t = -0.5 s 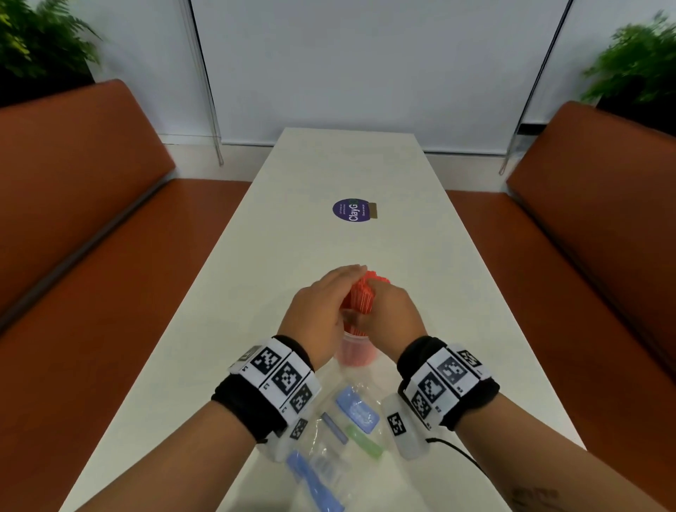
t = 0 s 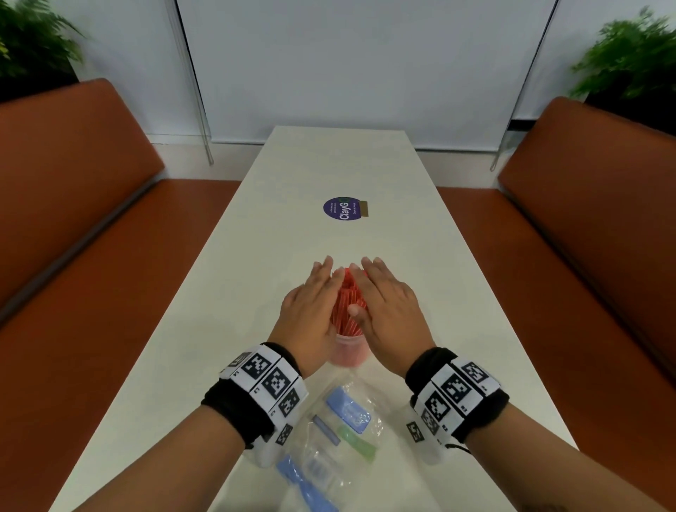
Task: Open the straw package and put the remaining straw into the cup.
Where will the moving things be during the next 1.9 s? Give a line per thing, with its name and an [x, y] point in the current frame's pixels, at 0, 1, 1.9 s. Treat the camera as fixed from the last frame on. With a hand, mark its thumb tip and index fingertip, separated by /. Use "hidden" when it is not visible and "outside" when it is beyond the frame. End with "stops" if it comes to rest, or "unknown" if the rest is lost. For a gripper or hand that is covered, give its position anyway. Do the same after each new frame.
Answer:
clear plastic straw package with blue and green labels: [330, 443] [324, 468] [158, 450]
left hand: [328, 309]/[342, 258] [305, 447]/[298, 453] [132, 471]/[124, 446]
right hand: [347, 300]/[351, 269] [381, 415]/[378, 412] [216, 371]/[206, 378]

